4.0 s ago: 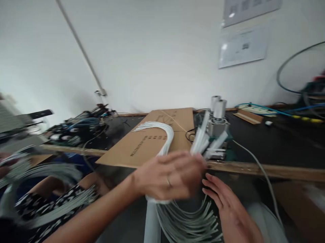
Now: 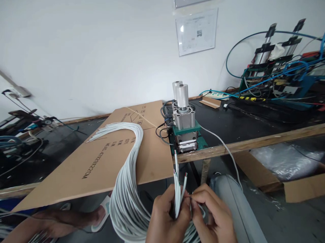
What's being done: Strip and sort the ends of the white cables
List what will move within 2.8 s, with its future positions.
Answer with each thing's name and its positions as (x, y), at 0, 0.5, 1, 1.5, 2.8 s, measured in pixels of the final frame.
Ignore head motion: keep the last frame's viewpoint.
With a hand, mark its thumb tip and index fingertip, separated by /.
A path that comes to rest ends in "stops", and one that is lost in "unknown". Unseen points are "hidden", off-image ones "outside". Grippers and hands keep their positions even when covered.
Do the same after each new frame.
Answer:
handful of white cables: (178, 197) (178, 197) (173, 195) (171, 193) (173, 188)
left hand: (188, 197)/(187, 206) (187, 196)/(186, 206) (185, 194)/(185, 203) (184, 194)/(182, 198) (184, 187)/(185, 198)
right hand: (193, 198)/(190, 212) (189, 195)/(190, 213) (188, 195)/(187, 212) (186, 193)/(185, 210) (187, 191)/(182, 203)

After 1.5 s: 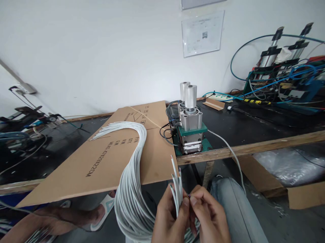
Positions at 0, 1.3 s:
left hand: (191, 196)/(188, 201) (191, 189)/(190, 200)
right hand: (193, 195)/(191, 212) (192, 193)/(187, 205)

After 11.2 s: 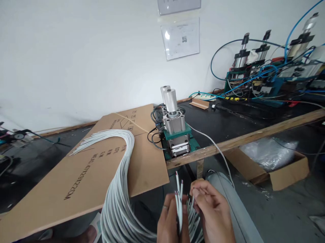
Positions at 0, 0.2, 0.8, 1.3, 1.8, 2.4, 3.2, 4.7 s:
handful of white cables: hidden (176, 205) (178, 206) (174, 207) (168, 206) (165, 206) (170, 205) (168, 203)
right hand: (193, 188)/(192, 193) (195, 191)/(196, 197) (192, 204)/(194, 215) (188, 208)/(185, 215) (185, 205)/(184, 211) (183, 205)/(182, 213) (185, 206)/(183, 215) (184, 203)/(182, 209)

